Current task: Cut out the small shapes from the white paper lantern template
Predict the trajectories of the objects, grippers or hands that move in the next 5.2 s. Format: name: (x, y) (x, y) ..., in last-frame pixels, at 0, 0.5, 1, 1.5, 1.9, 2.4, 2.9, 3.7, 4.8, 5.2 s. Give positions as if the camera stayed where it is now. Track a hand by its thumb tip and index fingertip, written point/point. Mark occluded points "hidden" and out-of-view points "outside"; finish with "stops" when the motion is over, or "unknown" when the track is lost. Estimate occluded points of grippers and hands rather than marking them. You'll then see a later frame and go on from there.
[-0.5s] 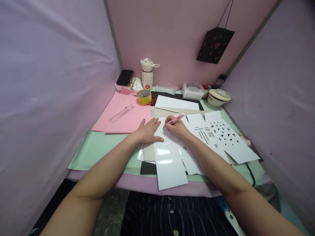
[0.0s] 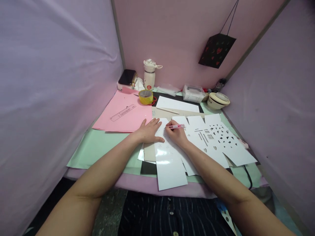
pink pen-style craft knife: (175, 127) (177, 125) (175, 125) (175, 126) (182, 130) (181, 121) (178, 124) (177, 125) (176, 128) (176, 128)
white paper lantern template: (195, 145) (195, 145) (195, 145) (195, 145) (192, 144) (187, 134) (186, 135) hidden (187, 135) (187, 135)
left hand: (165, 141)/(162, 122) (165, 141)/(162, 122) (166, 141)/(162, 123) (166, 141)/(162, 123) (167, 143)/(160, 125) (172, 138)/(158, 124) (171, 139)/(158, 123) unknown

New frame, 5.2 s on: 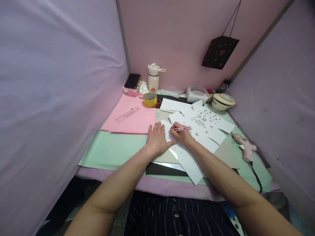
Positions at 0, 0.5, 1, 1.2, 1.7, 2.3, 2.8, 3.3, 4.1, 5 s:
pink pen-style craft knife: (181, 129) (183, 127) (181, 127) (180, 128) (181, 128) (184, 124) (184, 125) (184, 125) (184, 125) (199, 121)
right hand: (172, 131)/(173, 132) (173, 130)/(173, 131) (171, 129)/(172, 130) (171, 129)/(172, 130) (172, 130)/(173, 131) (174, 125)/(175, 127) (175, 126)/(175, 127) (175, 126)/(175, 127) (174, 126)/(174, 127) (185, 117)/(185, 119)

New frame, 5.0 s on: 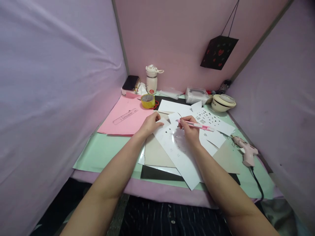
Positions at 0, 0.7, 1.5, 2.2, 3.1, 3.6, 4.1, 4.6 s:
pink pen-style craft knife: (195, 125) (192, 125) (178, 127) (177, 128) (181, 126) (191, 127) stops
left hand: (163, 124)/(159, 121) (163, 120)/(163, 114) (164, 131)/(160, 130) (163, 131)/(160, 130) (160, 133)/(157, 125) (158, 127)/(153, 123) (159, 123)/(157, 118) (158, 115)/(157, 113)
right hand: (181, 120)/(181, 122) (177, 122)/(178, 124) (169, 130)/(169, 132) (168, 132)/(169, 133) (169, 124)/(170, 125) (178, 125)/(178, 126) (180, 126)/(180, 131) (180, 125)/(179, 125)

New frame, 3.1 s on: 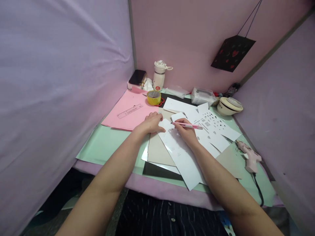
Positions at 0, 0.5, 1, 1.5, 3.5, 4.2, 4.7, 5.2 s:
pink pen-style craft knife: (188, 125) (198, 128) (199, 129) (199, 127) outside (178, 119) stops
white paper lantern template: (193, 140) (196, 140) (196, 138) (200, 136) (202, 161) stops
left hand: (165, 131)/(162, 122) (163, 125)/(158, 120) (164, 121)/(163, 116) (165, 112)/(164, 110) (174, 117)/(175, 115) (165, 137)/(171, 122) stops
right hand: (175, 123)/(176, 123) (185, 124)/(184, 126) (186, 126)/(186, 130) (187, 125)/(186, 125) (269, 128)/(260, 126) (169, 122)/(170, 122) (170, 124)/(172, 125) (169, 124)/(171, 126)

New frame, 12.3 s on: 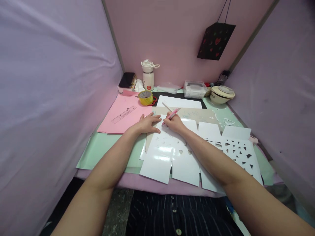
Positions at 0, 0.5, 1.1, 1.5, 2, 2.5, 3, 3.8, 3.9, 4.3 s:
left hand: (161, 132)/(163, 120) (161, 131)/(159, 117) (166, 135)/(166, 121) unknown

